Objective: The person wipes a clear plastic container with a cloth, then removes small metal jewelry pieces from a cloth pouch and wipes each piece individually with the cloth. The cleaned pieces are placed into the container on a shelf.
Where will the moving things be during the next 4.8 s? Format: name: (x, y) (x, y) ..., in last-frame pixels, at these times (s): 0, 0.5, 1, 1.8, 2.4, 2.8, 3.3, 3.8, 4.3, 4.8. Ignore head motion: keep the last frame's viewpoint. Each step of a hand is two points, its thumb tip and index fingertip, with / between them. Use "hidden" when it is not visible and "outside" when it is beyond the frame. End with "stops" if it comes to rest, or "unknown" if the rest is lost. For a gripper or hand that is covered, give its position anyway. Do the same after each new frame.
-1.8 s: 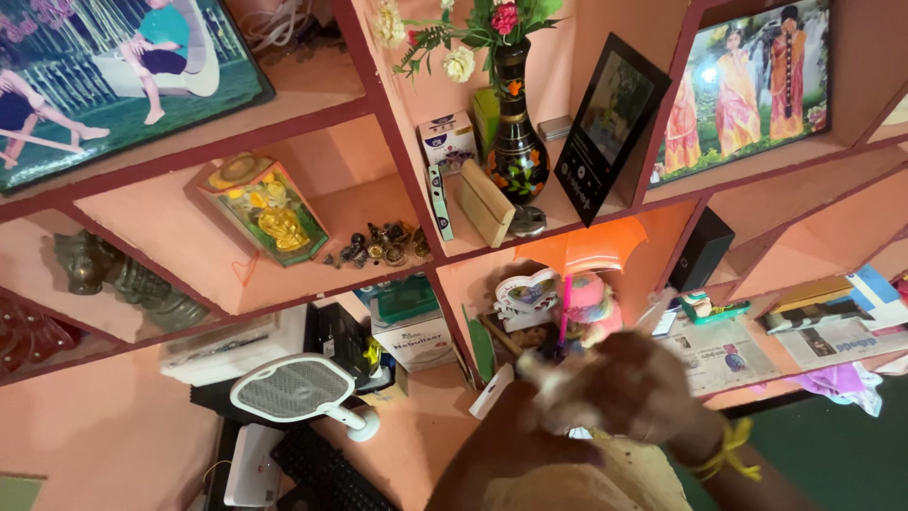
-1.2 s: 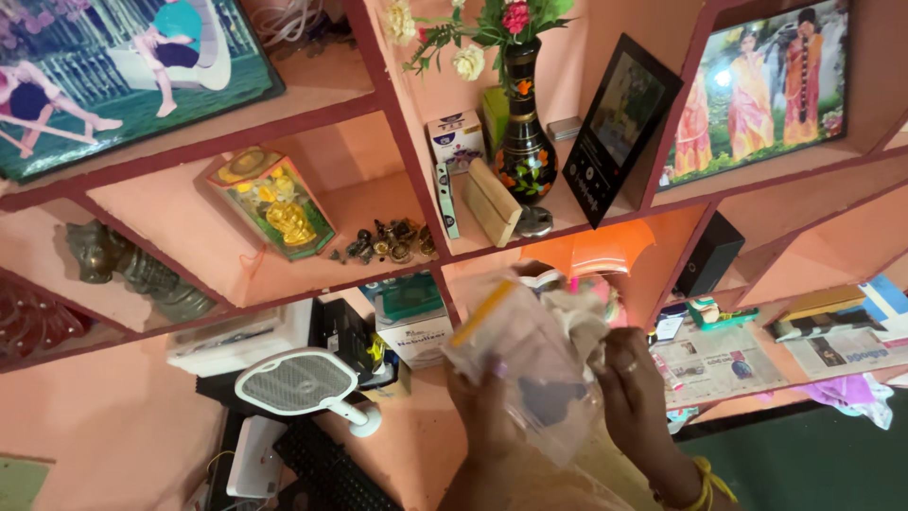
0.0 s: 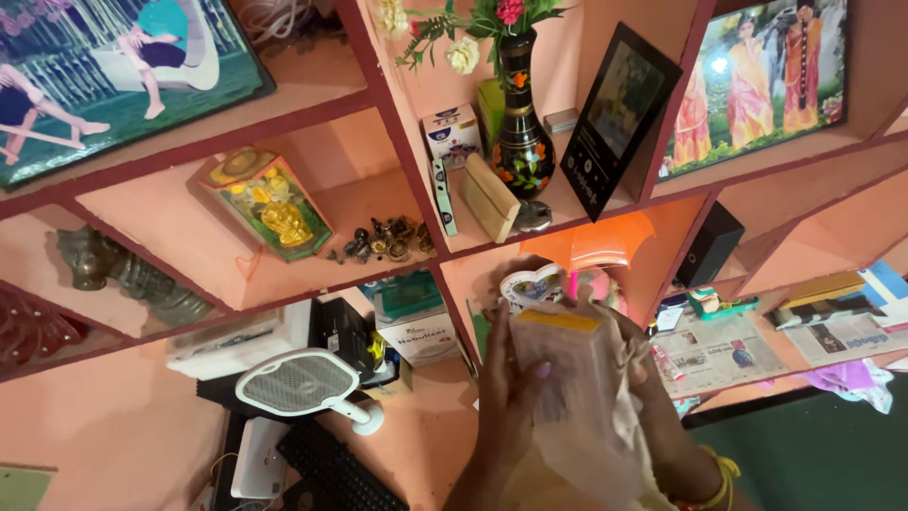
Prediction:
clear plastic container with yellow label: (575, 397) (567, 401) (544, 348) (537, 334) (553, 364) (589, 372) (588, 395) (570, 361) (542, 366) (557, 360)
off-white wiping cloth: (627, 390) (594, 350) (570, 411) (582, 424) (587, 423) (576, 393) (591, 352) (621, 338) (608, 344) (630, 341)
left hand: (552, 357)/(516, 303) (545, 387)/(579, 339) (493, 366)/(546, 329) (463, 347)/(512, 275) (505, 362)/(540, 315) (580, 407)/(571, 330) (582, 415)/(572, 338) (589, 404)/(540, 325) (521, 357)/(495, 331) (510, 337)/(493, 313)
right hand: (631, 354)/(590, 306) (600, 346)/(588, 300) (561, 413)/(543, 368) (589, 444)/(587, 386) (565, 438)/(565, 426) (621, 399)/(617, 403) (635, 377)/(623, 368) (599, 357)/(629, 317) (599, 363)/(607, 337) (625, 354)/(630, 335)

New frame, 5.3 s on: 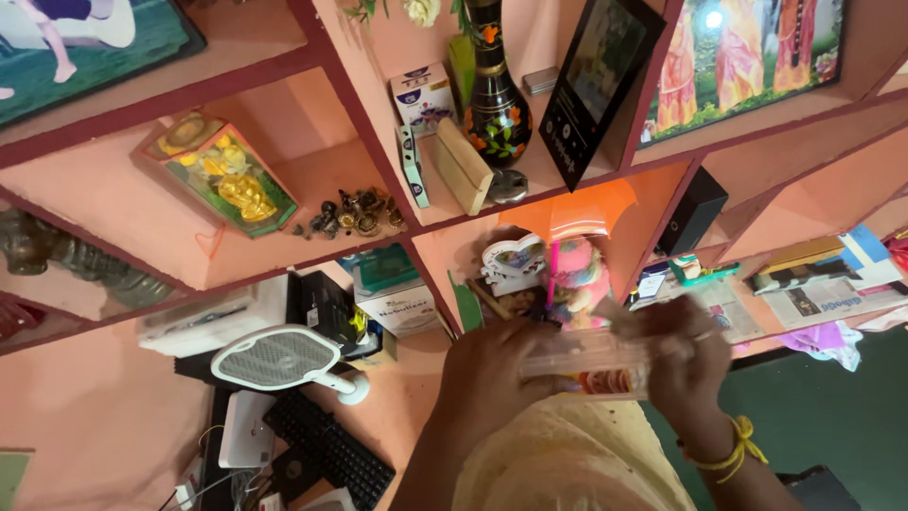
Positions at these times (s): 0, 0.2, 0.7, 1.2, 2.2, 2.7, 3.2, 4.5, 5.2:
clear plastic container with yellow label: (589, 366) (593, 367) (550, 336) (502, 305) (534, 336) (540, 391) (487, 378) (468, 366) (467, 336)
off-white wiping cloth: (631, 326) (627, 339) (613, 276) (526, 364) (588, 338) (529, 313) (549, 371) (552, 399) (507, 377)
left hand: (580, 387)/(556, 328) (579, 390)/(547, 337) (539, 329)/(523, 300) (492, 324)/(451, 306) (502, 343)/(471, 298) (543, 391)/(539, 343) (476, 364)/(456, 336) (468, 352)/(435, 330) (425, 357)/(393, 329)
right hand: (658, 325)/(645, 329) (671, 320)/(640, 306) (630, 307)/(617, 292) (558, 394)/(530, 372) (552, 377)/(558, 324) (566, 371)/(546, 314) (572, 406)/(558, 386) (568, 393)/(563, 364) (523, 302)/(519, 273)

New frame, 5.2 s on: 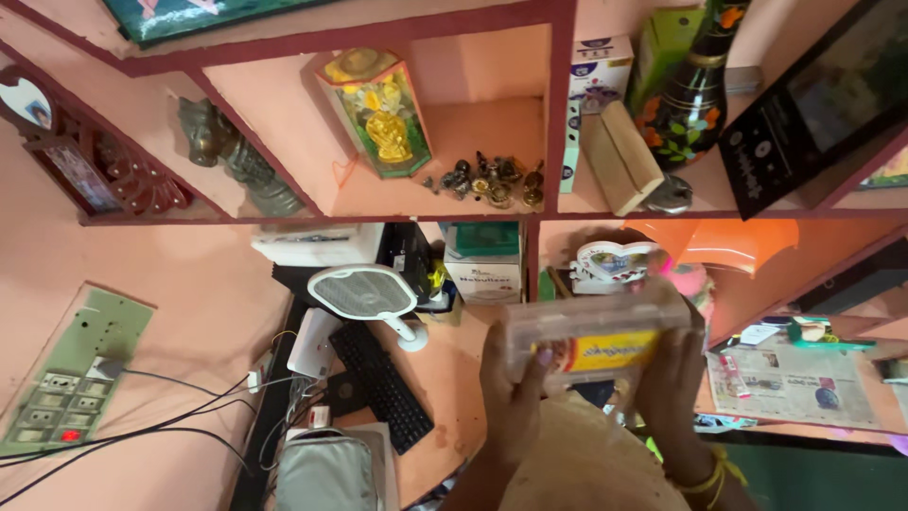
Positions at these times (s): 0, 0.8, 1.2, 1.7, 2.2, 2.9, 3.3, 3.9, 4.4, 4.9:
clear plastic container with yellow label: (596, 341) (491, 294) (492, 262) (471, 260) (427, 238) (403, 230) (407, 229) (355, 213) (421, 167) (409, 143)
off-white wiping cloth: (627, 397) (569, 320) (586, 298) (522, 286) (491, 309) (454, 257) (470, 246) (504, 173) (501, 151) (557, 221)
pile of small metal jewelry: (490, 182) (490, 182) (490, 182) (490, 182) (490, 182) (490, 182) (490, 182) (491, 142) (469, 114) (469, 114)
left hand: (545, 347)/(515, 307) (453, 304)/(442, 276) (469, 292)/(462, 269) (464, 307)/(453, 294) (471, 304)/(406, 262) (425, 290)/(374, 249) (365, 263)/(363, 253) (312, 255)/(312, 255) (382, 199)/(388, 197) (398, 198)/(369, 202)
right hand: (677, 326)/(671, 292) (543, 314)/(557, 267) (575, 293)/(580, 291) (507, 306)/(514, 295) (478, 286)/(473, 275) (442, 258)/(429, 227) (478, 242)/(464, 218) (437, 167)/(429, 153) (492, 158)/(491, 132) (555, 216)/(572, 206)

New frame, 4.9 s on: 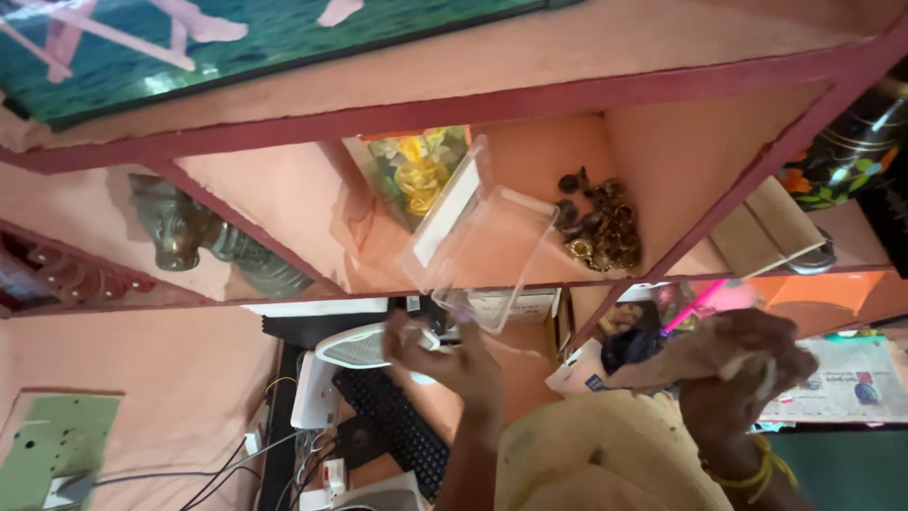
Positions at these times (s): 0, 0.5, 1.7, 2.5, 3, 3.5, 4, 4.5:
off-white wiping cloth: (709, 358) (760, 402) (639, 442) (604, 410) (640, 414) (669, 418) (704, 440) outside
left hand: (454, 307)/(414, 320) (539, 371)/(529, 369) (557, 392)/(551, 387) (594, 419)/(582, 389) (614, 351)/(612, 342) (611, 266)/(616, 248) (653, 401)/(659, 384) (764, 501)/(754, 480)
right hand: (703, 348)/(735, 338) (817, 373)/(793, 368) (631, 409)/(615, 409) (629, 393)/(613, 393) (655, 401)/(645, 396) (679, 410)/(664, 397) (751, 448)/(714, 405) outside

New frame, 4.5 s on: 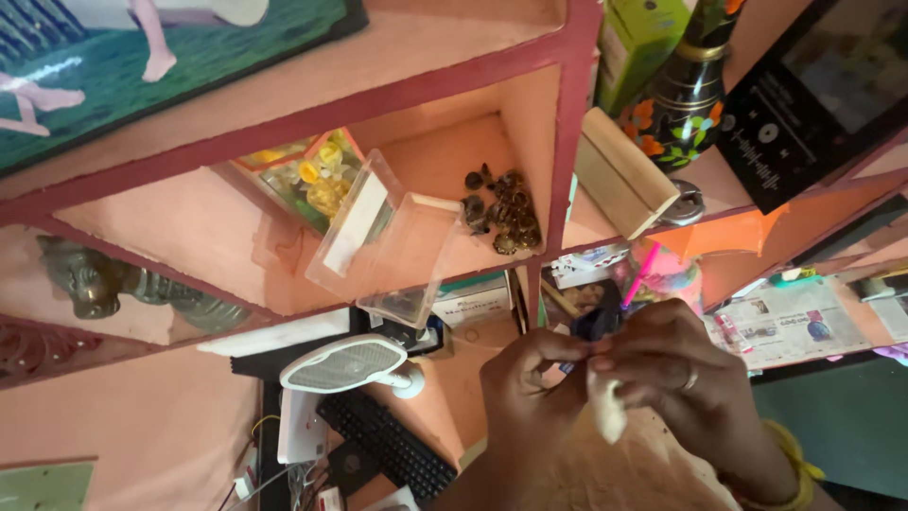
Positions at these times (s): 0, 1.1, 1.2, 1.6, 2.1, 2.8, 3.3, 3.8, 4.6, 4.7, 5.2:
off-white wiping cloth: (607, 400) (647, 396) (653, 400) (688, 392) (655, 387) (608, 366) (609, 423) (613, 410) (586, 367) (605, 332) (603, 353)
gold bell-shaped earring: hidden (612, 398) (622, 395) (599, 370) hidden hidden (595, 355) (603, 369) (517, 323) (508, 317) (471, 278)
left hand: (592, 365)/(578, 351) (633, 388)/(603, 358) (635, 392)/(598, 349) (606, 370)/(602, 343) (613, 402)/(611, 352) (576, 372)/(587, 330) (586, 376)/(598, 320) (589, 383)/(607, 333) (568, 387)/(535, 312) (513, 337)/(500, 294) (399, 201)/(404, 211)
right hand: (613, 397)/(606, 363) (655, 400)/(640, 363) (662, 391)/(656, 372) (714, 360)/(727, 343) (635, 382)/(642, 351) (602, 388)/(604, 373) (605, 410)/(588, 367) (620, 422)/(583, 369) (595, 361)/(589, 352) (617, 346)/(611, 334) (620, 353)/(613, 336)

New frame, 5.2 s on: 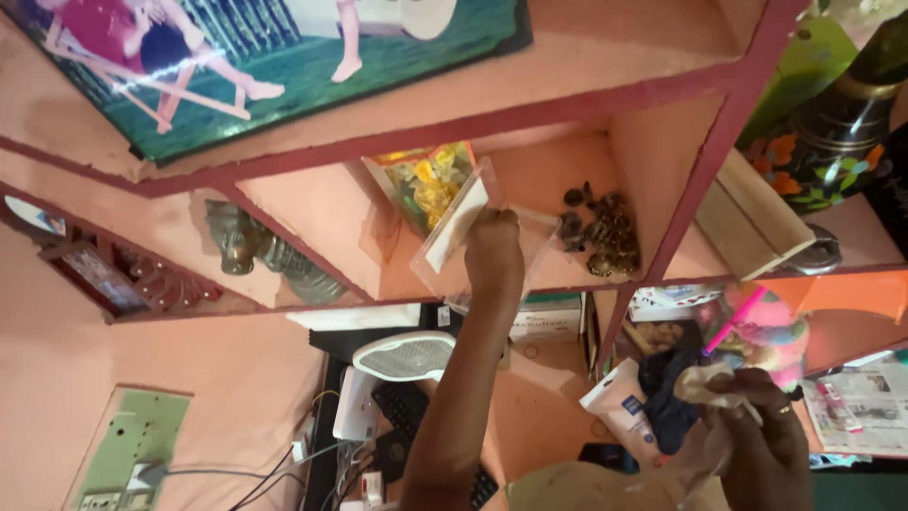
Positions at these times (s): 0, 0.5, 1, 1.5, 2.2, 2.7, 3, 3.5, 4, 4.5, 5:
off-white wiping cloth: (705, 405) (704, 408) (695, 415) (731, 413) (712, 413) (723, 440) (729, 449) (855, 440) (707, 410) (724, 440) (749, 457)
gold bell-shaped earring: (581, 298) (551, 258) (525, 225) stops
dark metal bell-shaped earring: (573, 197) (573, 197) (592, 212) (614, 229) (700, 402) (712, 425) (679, 390) (666, 393) hidden hidden hidden
left hand: (511, 217)/(513, 227) (517, 221)/(520, 217) (586, 209)/(582, 198) (610, 239)/(608, 214) (687, 415)/(705, 376) (701, 435)/(723, 400) (683, 401)/(686, 367) (675, 426)/(657, 374) (683, 421)/(661, 374) (692, 456)/(659, 408) (698, 459)/(644, 411)
right hand: (725, 409)/(720, 389) (721, 412)/(712, 389) (719, 416)/(709, 394) (752, 421)/(742, 390) (698, 439)/(691, 415) (698, 486)/(681, 449) (763, 456)/(747, 423) (803, 397)/(803, 361) (728, 424)/(729, 393) (729, 467)/(736, 454) (766, 465)/(774, 447)

